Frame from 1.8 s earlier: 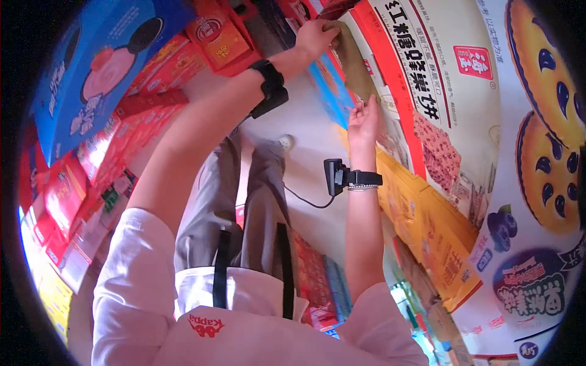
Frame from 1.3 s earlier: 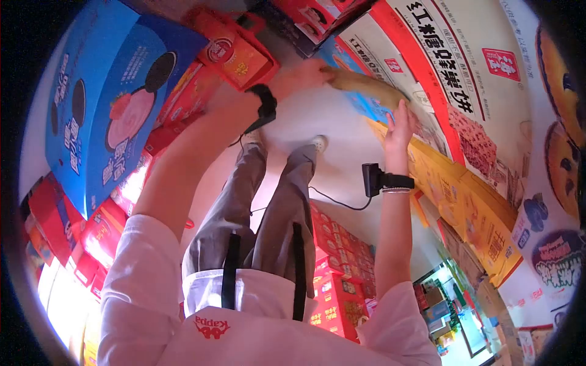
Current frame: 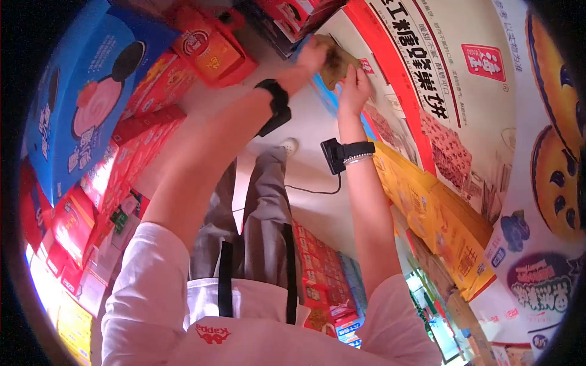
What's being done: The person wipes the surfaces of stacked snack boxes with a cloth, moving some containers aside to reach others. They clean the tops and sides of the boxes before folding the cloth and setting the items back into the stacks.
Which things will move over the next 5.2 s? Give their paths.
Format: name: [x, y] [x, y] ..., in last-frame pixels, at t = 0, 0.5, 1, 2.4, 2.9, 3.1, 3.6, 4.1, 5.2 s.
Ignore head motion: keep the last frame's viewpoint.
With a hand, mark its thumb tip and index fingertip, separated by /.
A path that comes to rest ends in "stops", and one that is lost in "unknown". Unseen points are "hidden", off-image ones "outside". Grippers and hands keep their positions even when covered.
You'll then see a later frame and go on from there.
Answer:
olive green cloth: [335, 62] [377, 146] [339, 79] [334, 144] [263, 139] [202, 147] hidden [42, 264] hidden
left hand: [325, 44]/[324, 44] [365, 119]/[371, 126] [325, 47]/[329, 50] [305, 155]/[309, 162] [196, 178]/[200, 173] [134, 222]/[134, 205] unknown
right hand: [351, 67]/[348, 67] [387, 149]/[387, 148] [361, 92]/[360, 92] [367, 153]/[364, 153] [306, 130]/[303, 137] [205, 127]/[215, 126] unknown

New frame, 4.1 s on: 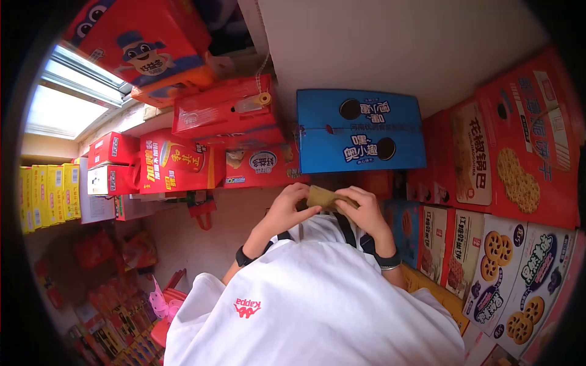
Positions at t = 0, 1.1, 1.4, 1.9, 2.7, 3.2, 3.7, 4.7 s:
olive green cloth: [323, 198] [334, 138] [325, 178] [340, 204] [329, 157] [314, 170] [311, 170] [303, 175]
left hand: [317, 208]/[313, 196] [310, 166]/[311, 157] [308, 204]/[308, 198] [325, 212]/[325, 202] [292, 163]/[290, 152] [289, 188]/[288, 181] [291, 192]/[289, 184] [278, 198]/[279, 190]
right hand: [338, 201]/[338, 192] [375, 166]/[371, 157] [360, 194]/[357, 187] [375, 188]/[374, 178] [370, 153]/[366, 141] [351, 185]/[348, 179] [343, 171]/[336, 166] [340, 162]/[341, 157]

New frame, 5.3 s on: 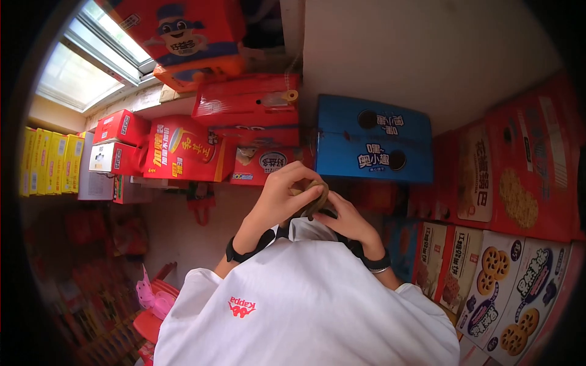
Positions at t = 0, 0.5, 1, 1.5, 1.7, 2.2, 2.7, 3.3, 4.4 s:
olive green cloth: [316, 199] [312, 192] [313, 186] [348, 136] [342, 155] [346, 161] [341, 149] [333, 129] [379, 160]
left hand: [319, 191]/[318, 181] [299, 186]/[299, 179] [281, 182]/[282, 177] [316, 136]/[316, 132] [313, 167]/[313, 163] [324, 147]/[324, 136] [316, 190]/[314, 170] [305, 193]/[300, 177] [334, 153]/[328, 134]
right hand: [315, 216]/[316, 192] [337, 192]/[331, 185] [349, 183]/[349, 176] [386, 150]/[385, 144] [371, 175]/[372, 170] [375, 159]/[377, 152] [324, 168]/[323, 147] [310, 144]/[312, 127] [372, 177]/[377, 160]

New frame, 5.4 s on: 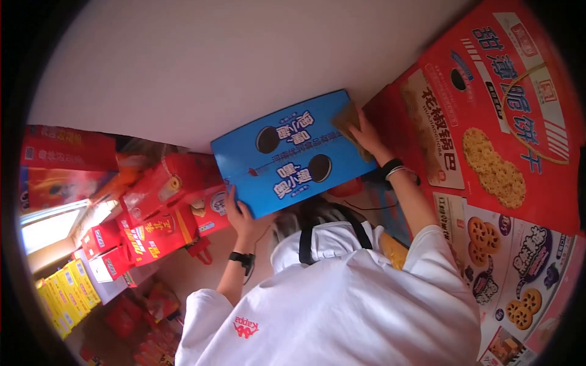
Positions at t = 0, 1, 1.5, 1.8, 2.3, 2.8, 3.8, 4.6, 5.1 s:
olive green cloth: [350, 125] [343, 133] [245, 206] [196, 248] [183, 279] [177, 283] [201, 275] [233, 235] [209, 219]
left hand: [239, 201]/[233, 188] [235, 216]/[223, 204] [207, 264]/[210, 258] [182, 272]/[185, 263] [179, 286]/[172, 270] [176, 294]/[173, 290] [189, 259]/[196, 259] [228, 242]/[226, 246] [198, 218]/[193, 220]
right hand: [348, 126]/[357, 106] [339, 146]/[339, 132] [245, 224]/[232, 213] [201, 236]/[193, 232] [186, 269]/[175, 269] [186, 279]/[183, 271] [205, 286]/[199, 278] [246, 232]/[242, 228] [217, 213]/[215, 205]

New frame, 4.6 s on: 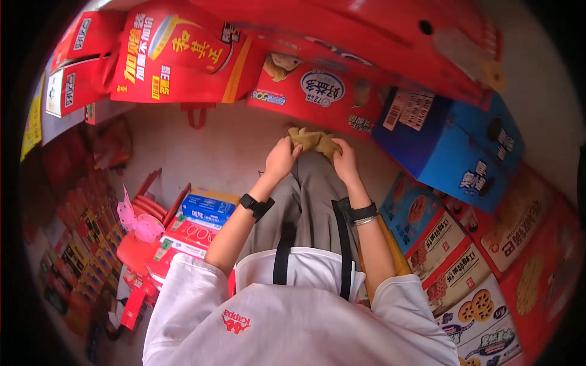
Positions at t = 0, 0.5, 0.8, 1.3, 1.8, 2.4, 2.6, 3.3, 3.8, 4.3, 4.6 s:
olive green cloth: [313, 142] [292, 95] [297, 86] [295, 72] [359, 102] [277, 88] [279, 85] [352, 97] [364, 96] [334, 113] [334, 95]
left hand: [300, 147]/[289, 147] [276, 81]/[263, 77] [292, 92]/[288, 81] [297, 87]/[290, 68] [371, 120]/[372, 103] [283, 102]/[277, 78] [275, 98]/[274, 79] [352, 119]/[351, 93] [365, 119]/[367, 99] [287, 135]/[299, 120] [195, 76]/[200, 41]
right hand: [335, 152]/[331, 141] [312, 97]/[316, 84] [286, 106]/[294, 83] [291, 97]/[296, 73] unknown

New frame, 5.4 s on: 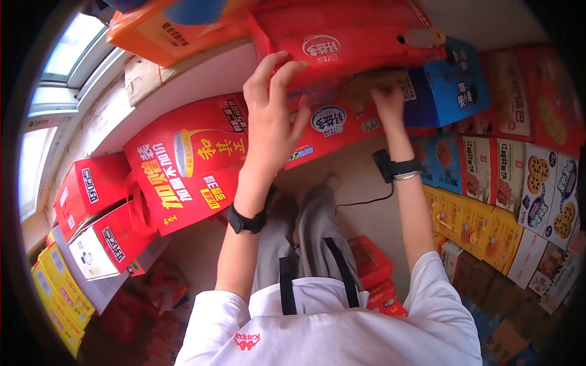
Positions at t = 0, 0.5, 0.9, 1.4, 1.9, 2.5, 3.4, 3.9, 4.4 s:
olive green cloth: [375, 87] [375, 83] [296, 32] [326, 30] [330, 55] [401, 113] [418, 65] [369, 68] [355, 89]
red gift box with handle: [346, 44] [346, 44] [346, 44] [343, 44] [334, 57] [334, 64] [332, 63] [325, 66] [334, 61]
left hand: [297, 99]/[304, 65] [280, 152]/[258, 120] [250, 157]/[241, 139] [293, 66]/[291, 36] [287, 71]/[276, 40] [282, 62]/[254, 39] [276, 63]/[239, 41] [276, 74]/[239, 48] [297, 69]/[278, 47]
right hand: [369, 86]/[375, 77] [363, 85]/[384, 68] [279, 56]/[284, 30] [330, 36]/[330, 12] [327, 68]/[345, 59] [417, 117]/[411, 99] [412, 64]/[407, 54] [376, 93]/[373, 86] [352, 103]/[354, 98]

